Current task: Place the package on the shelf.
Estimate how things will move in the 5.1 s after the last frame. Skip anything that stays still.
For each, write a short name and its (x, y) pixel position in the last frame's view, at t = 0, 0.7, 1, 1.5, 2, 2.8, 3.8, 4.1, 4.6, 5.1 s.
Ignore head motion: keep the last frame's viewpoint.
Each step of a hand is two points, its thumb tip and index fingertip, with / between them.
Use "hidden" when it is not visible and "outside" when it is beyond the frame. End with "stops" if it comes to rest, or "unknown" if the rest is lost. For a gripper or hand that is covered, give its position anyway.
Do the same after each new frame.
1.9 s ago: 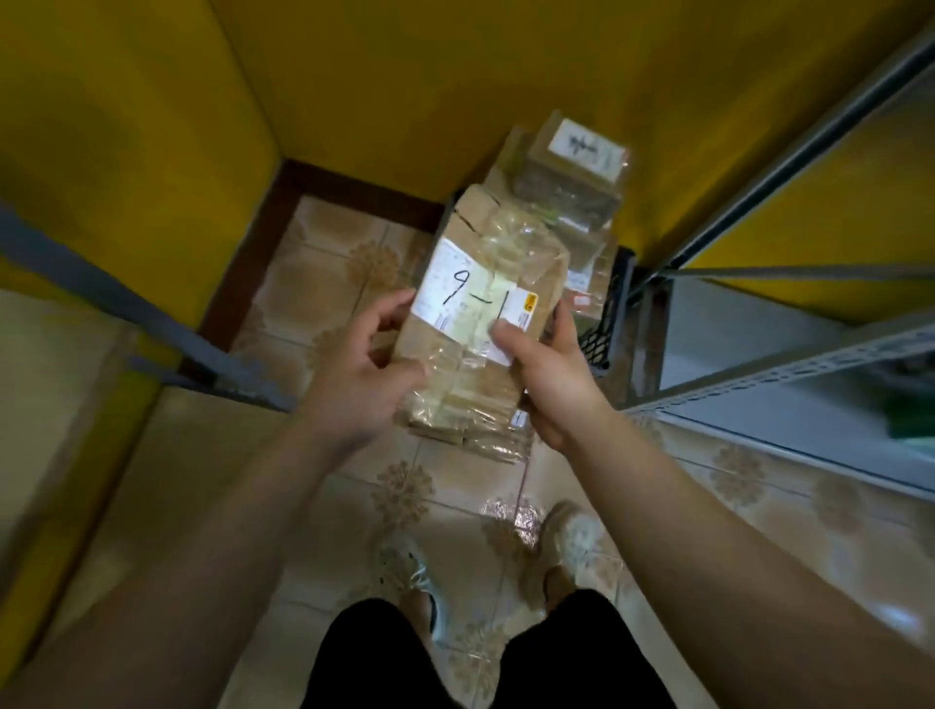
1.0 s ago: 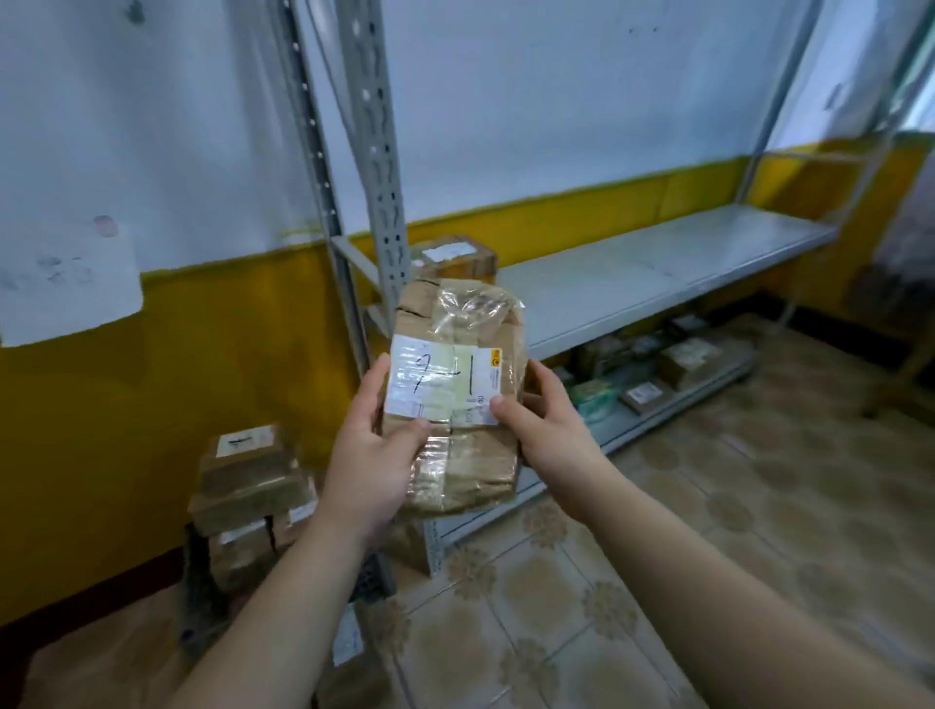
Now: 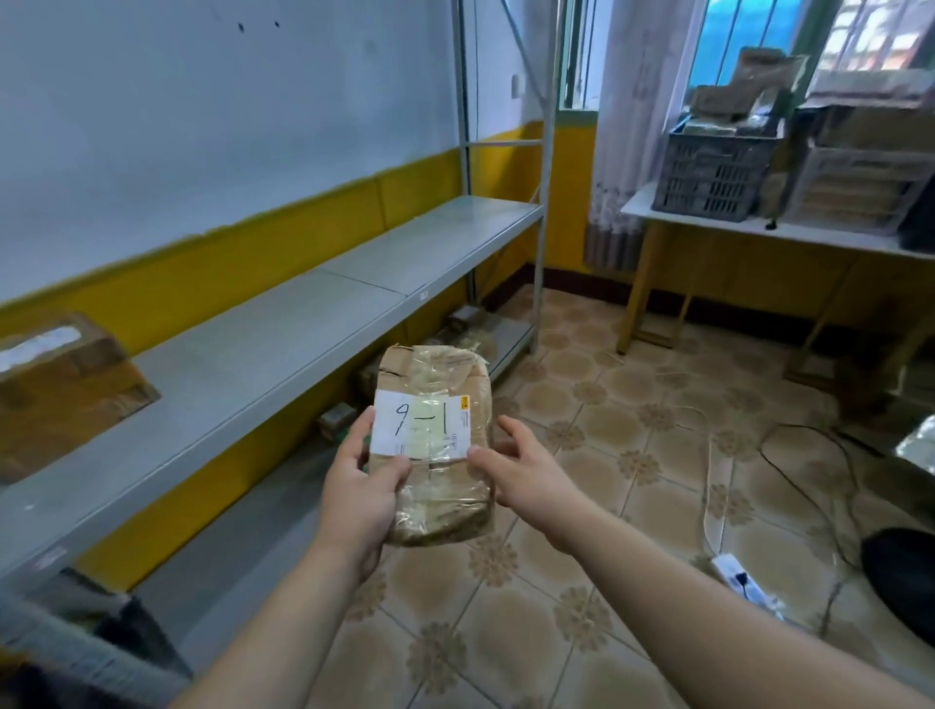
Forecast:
crumpled tape-wrapped brown parcel marked 9-1: (432, 443) (385, 396) (381, 400) (355, 461) (329, 502) (314, 487) (295, 460) (294, 459) (274, 475) (272, 478)
left hand: (404, 457)/(374, 403) (366, 388)/(350, 371) (367, 392)/(348, 378) (347, 459)/(329, 449) (325, 505)/(309, 491) (326, 501)/(317, 476) (310, 465)/(296, 455) (308, 463)/(296, 456) (291, 479)/(277, 473) (310, 480)/(287, 471)
right hand: (461, 442)/(493, 412) (398, 384)/(421, 378) (395, 379)/(404, 382) (369, 438)/(376, 440) (355, 492)/(355, 483) (360, 501)/(351, 484) (364, 506)/(359, 492) (364, 506)/(360, 493) (364, 506)/(360, 493) (362, 499)/(354, 487)

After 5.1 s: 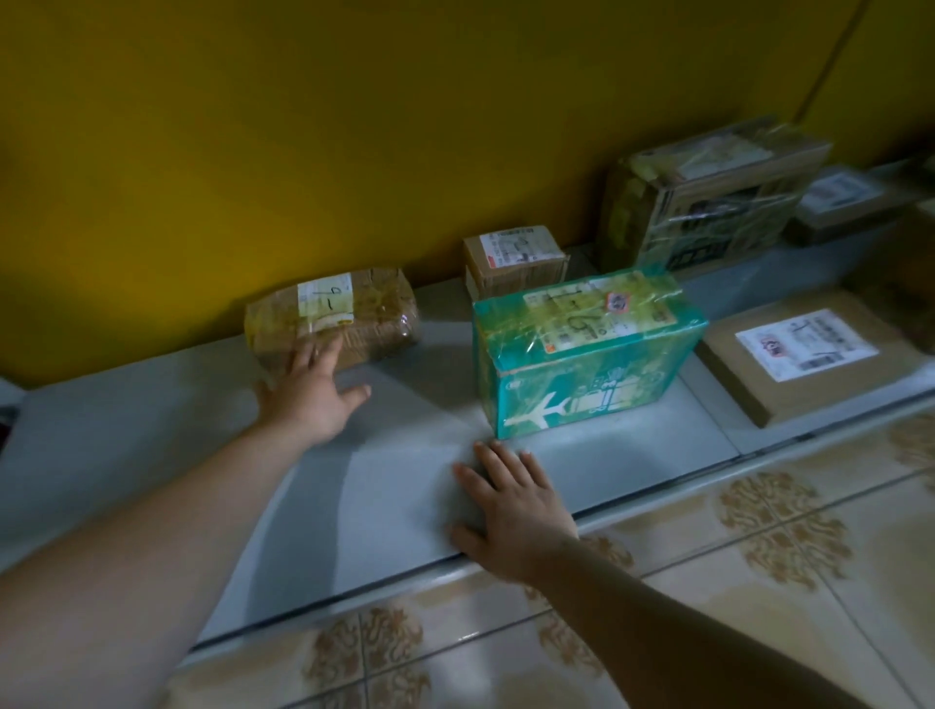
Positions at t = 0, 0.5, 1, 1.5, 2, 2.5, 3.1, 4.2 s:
left hand: (368, 379)/(335, 327) (259, 471)/(247, 288) unknown
right hand: (449, 525)/(456, 460) outside/(606, 481) unknown

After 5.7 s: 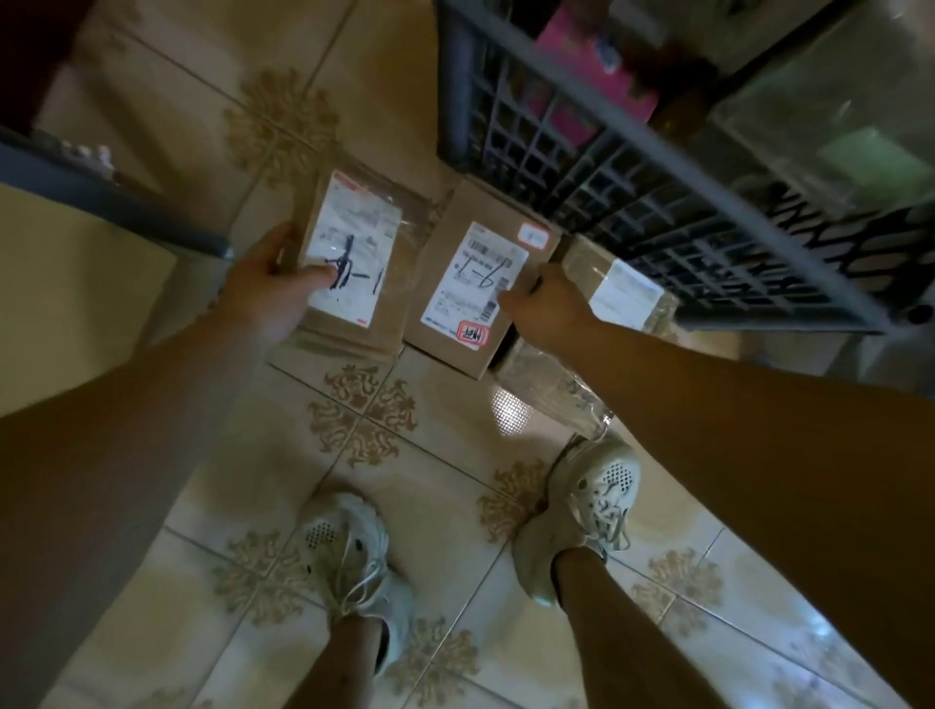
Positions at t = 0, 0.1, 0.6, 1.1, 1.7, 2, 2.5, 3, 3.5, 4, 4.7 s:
small taped box with scribbled-out label: (355, 263) (360, 262) (346, 270) (120, 49) hidden hidden hidden hidden hidden hidden hidden
left hand: (339, 267)/(328, 234) (340, 267)/(329, 236) (322, 283)/(310, 249) unknown
right hand: (500, 296)/(529, 280) (488, 296)/(522, 269) (477, 261)/(510, 238) unknown

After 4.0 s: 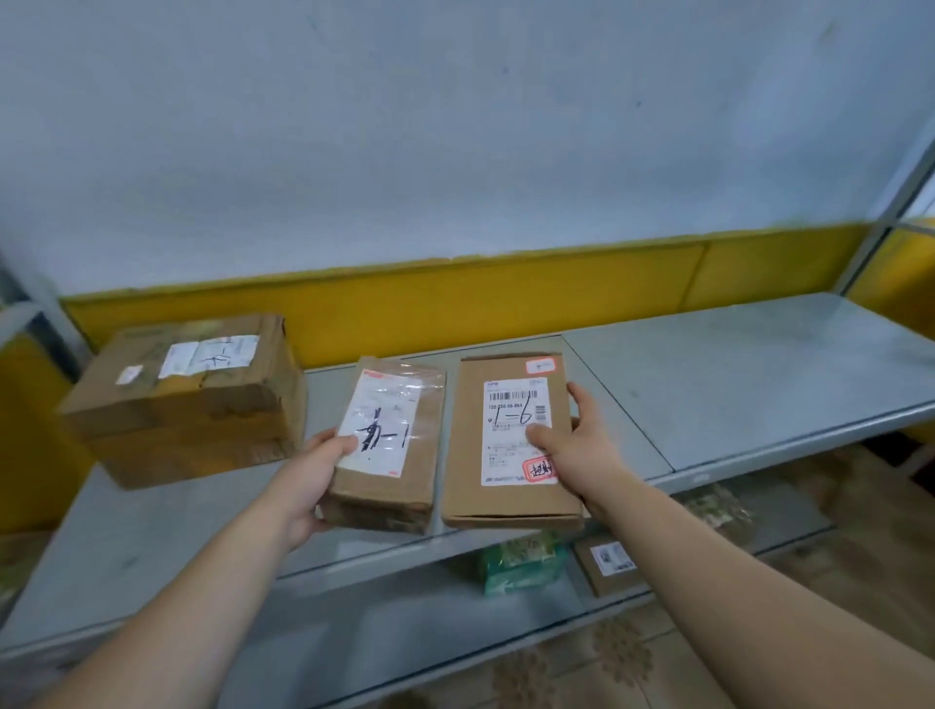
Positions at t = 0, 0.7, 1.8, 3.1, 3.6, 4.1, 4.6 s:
small taped box with scribbled-out label: (386, 440) (379, 405) (384, 387) (418, 380) stops
flat cardboard box with red stickers marked 1-6: (511, 439) (491, 420) (491, 422) (540, 431) (569, 427) (678, 362) (691, 350)
left hand: (353, 439)/(356, 430) (369, 396)/(339, 389) (431, 394)/(397, 370) (509, 422)/(488, 402) (539, 420)/(525, 405) (631, 359)/(631, 346) (656, 352)/(648, 341)
right hand: (532, 433)/(561, 386) (500, 410)/(519, 382) (467, 395)/(473, 363) (558, 408)/(575, 383) (612, 396)/(617, 387) (707, 368)/(725, 360) (755, 359)/(756, 351)

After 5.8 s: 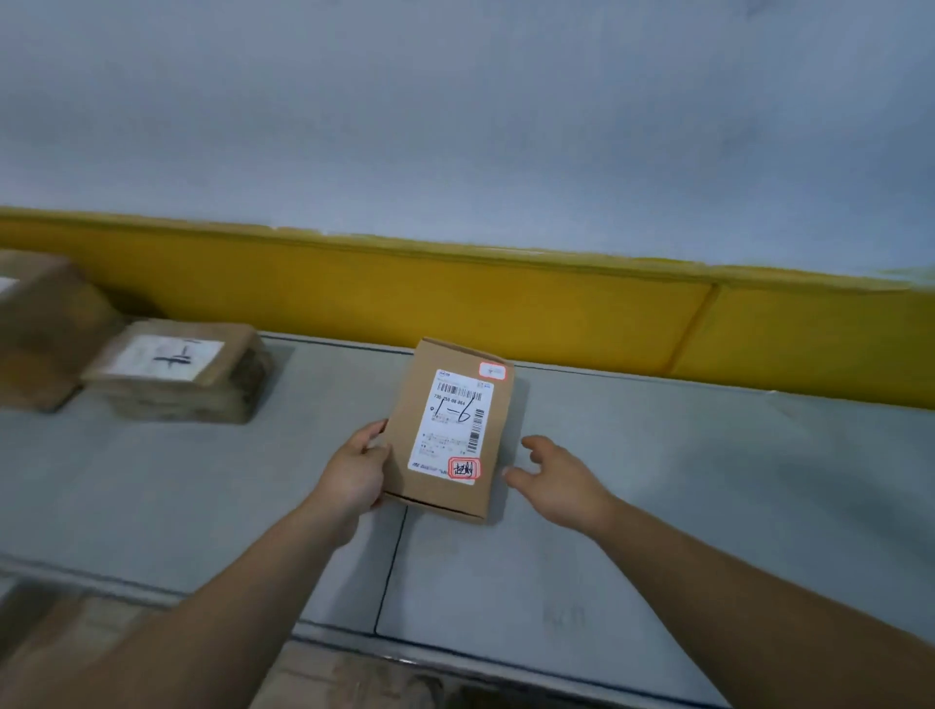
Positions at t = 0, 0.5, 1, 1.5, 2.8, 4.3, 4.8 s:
flat cardboard box with red stickers marked 1-6: (450, 428) (134, 548) outside outside (280, 567) (272, 579) (272, 579)
left hand: (380, 441)/(389, 416) (12, 630)/(35, 585) outside outside (275, 581)/(278, 544) (232, 629)/(264, 586) outside
right hand: (502, 465)/(523, 434) (167, 605)/(229, 532) outside outside (296, 617)/(320, 586) (284, 655)/(319, 635) outside

